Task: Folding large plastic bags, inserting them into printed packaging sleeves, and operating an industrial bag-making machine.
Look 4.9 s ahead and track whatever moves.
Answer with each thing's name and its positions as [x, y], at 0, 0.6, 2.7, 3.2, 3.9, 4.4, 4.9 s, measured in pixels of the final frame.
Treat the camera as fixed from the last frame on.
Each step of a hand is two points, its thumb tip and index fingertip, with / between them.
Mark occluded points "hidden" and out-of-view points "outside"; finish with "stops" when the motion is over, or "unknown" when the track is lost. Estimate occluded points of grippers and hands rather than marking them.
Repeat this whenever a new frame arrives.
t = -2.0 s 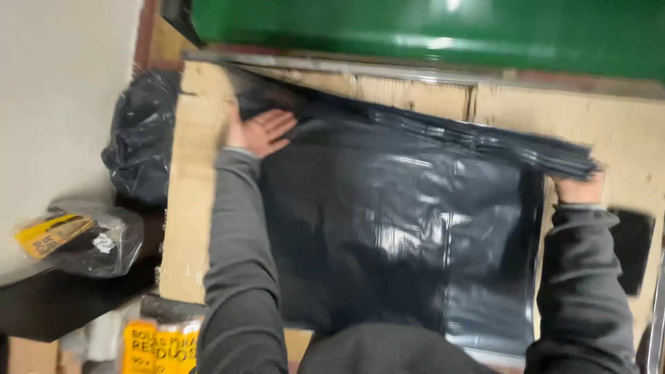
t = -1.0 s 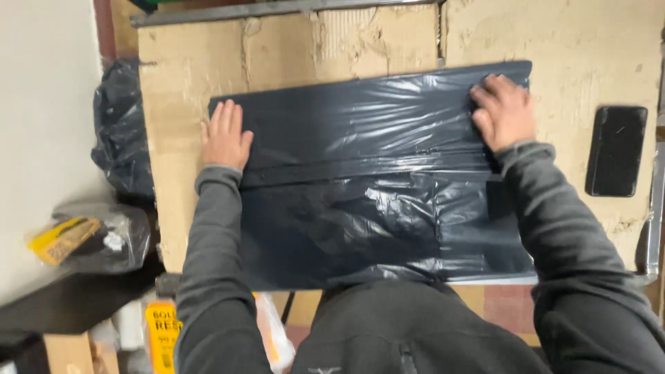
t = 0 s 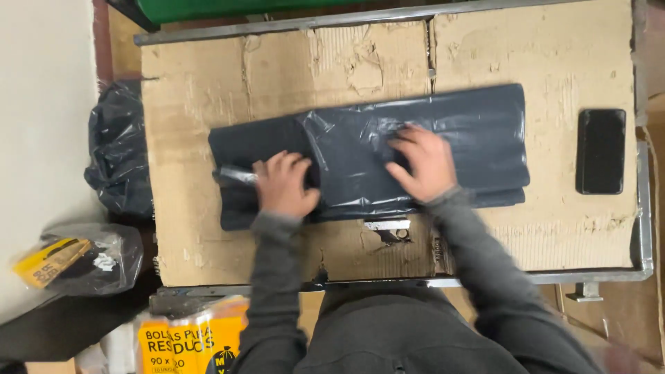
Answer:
black plastic bag stack: [369, 158] [371, 162] hidden hidden [438, 204] [439, 209] [449, 217]
yellow printed packaging sleeve: [192, 341] [192, 341] [200, 309] [205, 299] [184, 227] [268, 158] [281, 145]
left hand: [312, 191]/[304, 166] [315, 186]/[287, 148] [252, 317]/[242, 314] [241, 310]/[236, 312] [247, 198]/[247, 192] [331, 165]/[329, 160] [327, 195]/[324, 197]
right hand: [390, 167]/[398, 147] [417, 144]/[437, 107] unknown

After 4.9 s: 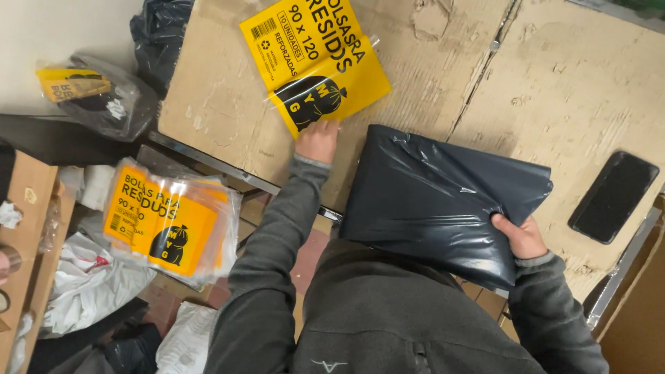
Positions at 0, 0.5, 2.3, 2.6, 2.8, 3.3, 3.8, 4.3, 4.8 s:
black plastic bag stack: [439, 203] [432, 205] [397, 198] [396, 191] [392, 197] [367, 193] [372, 151] [322, 151] [317, 177]
yellow printed packaging sleeve: [315, 60] [316, 67] [156, 129] outside [201, 9] [258, 56] [251, 61] [237, 44] [219, 59]
left hand: [337, 129]/[333, 129] [349, 133]/[344, 125] [206, 103]/[202, 97] outside [225, 63]/[228, 53] [283, 117]/[280, 105] [266, 138]/[258, 133] [246, 120]/[240, 114] [238, 147]/[235, 137]
right hand: [495, 217]/[494, 199] [493, 216]/[491, 196] [455, 213]/[457, 179] [454, 212]/[458, 179] [451, 212]/[451, 189] [426, 200]/[424, 183] [420, 177]/[424, 162] [358, 208]/[347, 202] [339, 114]/[354, 108]

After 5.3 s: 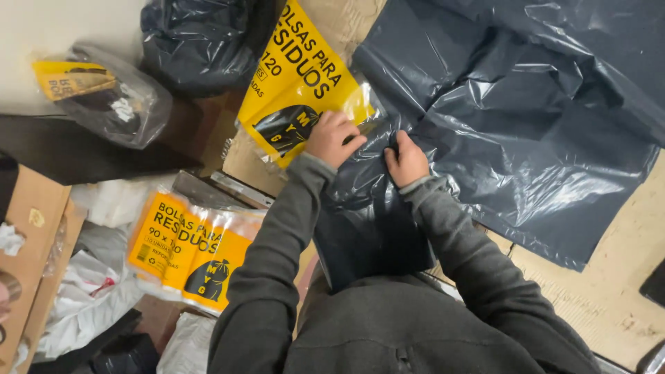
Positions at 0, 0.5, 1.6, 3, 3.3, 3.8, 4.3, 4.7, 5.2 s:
black plastic bag stack: [369, 213] [371, 216] [355, 215] outside hidden hidden hidden hidden hidden
yellow printed packaging sleeve: [296, 88] [305, 88] [307, 99] outside outside outside hidden hidden hidden
black plastic bag stack: [525, 109] [525, 109] [525, 109] [525, 109] [525, 109] [525, 109] [550, 75] [511, 80] [505, 131]
left hand: [364, 140]/[356, 133] [378, 117]/[378, 113] [283, 168]/[280, 168] unknown
right hand: [386, 148]/[394, 141] [382, 147]/[384, 130] [393, 156]/[388, 150] outside outside outside [640, 133]/[650, 135] [568, 173]/[574, 166] outside/[642, 257]

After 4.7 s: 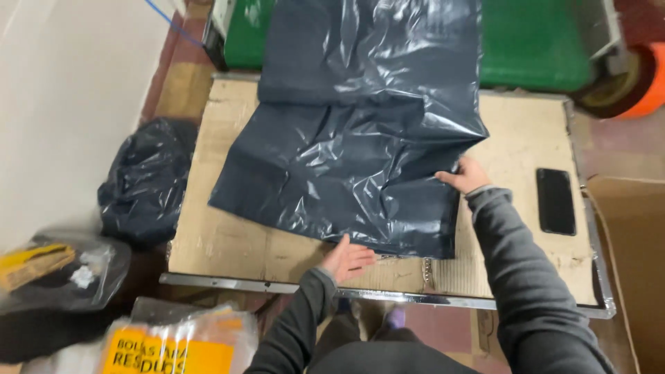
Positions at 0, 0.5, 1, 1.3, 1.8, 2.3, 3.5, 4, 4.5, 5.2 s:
black plastic bag stack: [359, 130] [360, 157] [390, 240] [396, 152] [388, 180] [386, 159] [388, 205] [380, 228] [389, 222] [406, 182]
left hand: [346, 236]/[369, 249] [271, 220]/[285, 198] [251, 279]/[263, 259] [304, 169]/[270, 140] [268, 257]/[253, 255] [359, 188]/[346, 168] [296, 136]/[294, 123] [286, 153]/[280, 138] [282, 151]/[280, 140] [330, 222]/[319, 199]
right hand: [440, 175]/[446, 171] [502, 207]/[485, 206] [561, 316]/[540, 299] [541, 219]/[534, 218] [505, 284]/[522, 278] [459, 155]/[474, 143] [472, 154]/[467, 140] [464, 161]/[470, 150] [492, 141]/[498, 136] [457, 220]/[467, 198]

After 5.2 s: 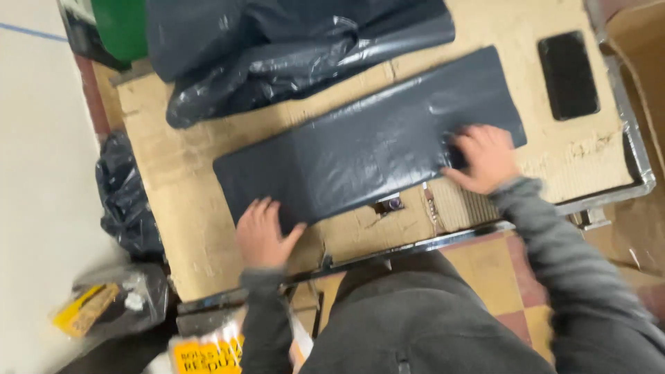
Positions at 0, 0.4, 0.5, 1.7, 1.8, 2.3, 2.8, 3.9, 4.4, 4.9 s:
black plastic bag stack: [372, 143] [373, 155] [373, 151] [439, 160] [444, 160] [610, 42] [569, 75] stops
black plastic bag stack: [296, 50] [296, 50] [296, 50] [296, 50] [296, 50] [296, 50] [296, 50] [306, 202] [313, 144] [315, 86]
left hand: [304, 218]/[282, 198] [322, 171]/[289, 143] [272, 189]/[232, 171] [400, 144]/[380, 134] [419, 140]/[405, 130] [318, 97]/[320, 100] [306, 127]/[311, 127] [245, 285]/[253, 273] [182, 151]/[170, 135] [217, 211]/[212, 217]
right hand: [442, 168]/[448, 138] [388, 146]/[391, 105] [434, 120]/[448, 80] [493, 171]/[507, 156] [499, 144]/[529, 100] [632, 93]/[640, 85] [452, 83]/[472, 57] [508, 259]/[509, 208] [589, 32]/[565, 11] [482, 144]/[483, 146]

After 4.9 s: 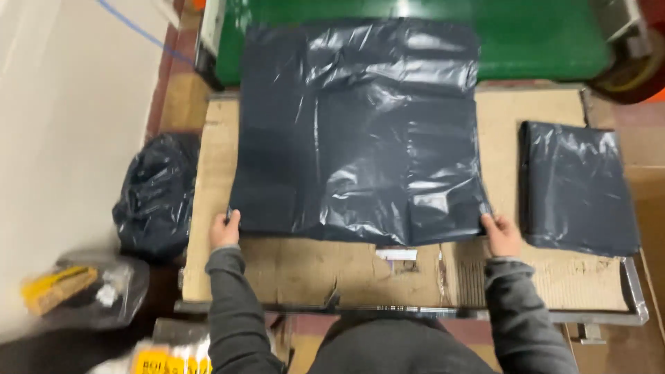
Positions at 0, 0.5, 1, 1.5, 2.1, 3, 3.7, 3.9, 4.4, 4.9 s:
black plastic bag stack: [359, 135] [363, 178] [369, 186] [383, 204] [381, 215] [363, 195] [373, 205] [373, 223] [416, 217] [487, 196]
left hand: [240, 216]/[232, 221] [285, 238]/[270, 227] [298, 134]/[282, 124] [227, 134]/[269, 140] [275, 145]/[274, 137] [271, 251]/[271, 235] [297, 271]/[292, 243] [329, 283]/[324, 278] [367, 204]/[356, 208] [473, 182]/[476, 163]
right hand: [489, 219]/[489, 222] [450, 247]/[459, 228] [448, 106]/[477, 96] [494, 144]/[499, 146] [472, 148]/[469, 137] [450, 251]/[456, 216] [367, 246]/[376, 211] [347, 288]/[344, 259] [435, 257]/[424, 262] [537, 199]/[531, 181]

